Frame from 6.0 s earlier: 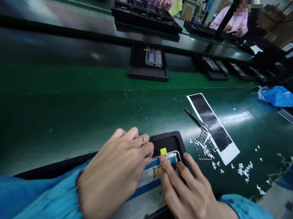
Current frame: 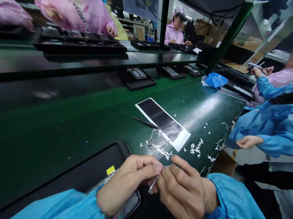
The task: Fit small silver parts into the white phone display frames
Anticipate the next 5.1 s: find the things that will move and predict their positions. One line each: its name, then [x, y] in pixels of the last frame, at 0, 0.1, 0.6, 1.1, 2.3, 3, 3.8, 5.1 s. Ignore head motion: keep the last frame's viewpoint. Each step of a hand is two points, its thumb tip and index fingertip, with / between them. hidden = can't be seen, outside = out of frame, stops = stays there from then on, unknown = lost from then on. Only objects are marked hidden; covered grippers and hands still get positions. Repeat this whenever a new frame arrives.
small silver strip part: [156, 179] [154, 179] [161, 169] [167, 185] [62, 206] [95, 182] [101, 178] [105, 179]
left hand: [168, 167]/[161, 182] [165, 166]/[160, 183] [157, 172]/[158, 181] [166, 183]/[166, 204] [56, 206]/[65, 205] [91, 180]/[99, 192] [77, 176]/[97, 188] [75, 203]/[110, 183]
right hand: [160, 190]/[156, 189] [165, 182]/[158, 182] [165, 169]/[163, 177] [168, 177]/[170, 189] [71, 209]/outside [120, 191]/[114, 194] [110, 201]/[114, 205] [111, 201]/[107, 199]

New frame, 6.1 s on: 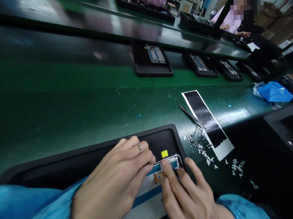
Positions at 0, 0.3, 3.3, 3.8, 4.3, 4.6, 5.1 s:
black tray with white phone frame: [153, 59] [153, 59] hidden hidden [154, 159] stops
left hand: [151, 160]/[153, 167] [143, 155]/[149, 165] unknown
right hand: [169, 188]/[163, 183] [169, 190]/[163, 186] [231, 153]/[224, 149] [199, 152]/[196, 156] [198, 151]/[197, 153] [196, 153]/[194, 154] [208, 145]/[207, 151]

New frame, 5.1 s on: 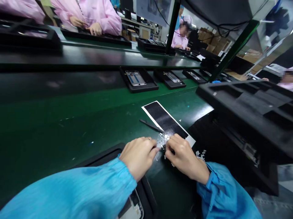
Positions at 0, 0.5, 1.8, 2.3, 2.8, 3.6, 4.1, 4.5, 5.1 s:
small silver strip part: hidden hidden [166, 147] [172, 165] [170, 176] [119, 174] [98, 192] [105, 191] [111, 187]
left hand: [156, 147]/[154, 150] [161, 146]/[160, 149] [169, 148]/[169, 152] [171, 161]/[176, 171] [165, 178]/[168, 194] [112, 180]/[106, 201] [97, 192]/[98, 209] [99, 188]/[105, 203] [97, 188]/[109, 201]
right hand: [169, 147]/[168, 154] [169, 148]/[167, 151] [171, 150]/[165, 150] [173, 161]/[173, 170] [174, 174]/[172, 186] [194, 166]/[194, 171] [193, 163]/[189, 161] outside/[115, 214] outside/[114, 216]

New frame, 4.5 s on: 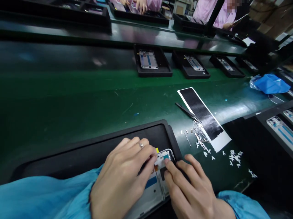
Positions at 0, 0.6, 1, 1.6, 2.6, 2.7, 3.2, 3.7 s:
left hand: [155, 152]/[154, 164] [155, 151]/[157, 164] [156, 150]/[157, 164] [147, 151]/[154, 162] [142, 151]/[153, 161] [143, 151]/[154, 162] [145, 156]/[155, 156] [139, 163]/[151, 160]
right hand: [176, 186]/[162, 176] [171, 183]/[160, 177] [168, 186]/[159, 178] [166, 182]/[159, 179] [171, 181]/[162, 178] [170, 181]/[162, 178] [169, 178]/[161, 176] [164, 179]/[159, 175]

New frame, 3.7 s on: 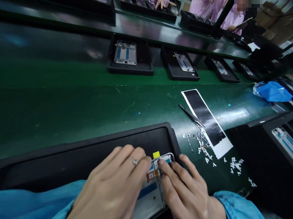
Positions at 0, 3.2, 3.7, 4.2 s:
black tray with white phone frame: [130, 55] hidden hidden [158, 164]
right hand: [168, 190]/[161, 183] [226, 150]/[224, 142] [194, 146]/[190, 145] [192, 138]/[193, 140]

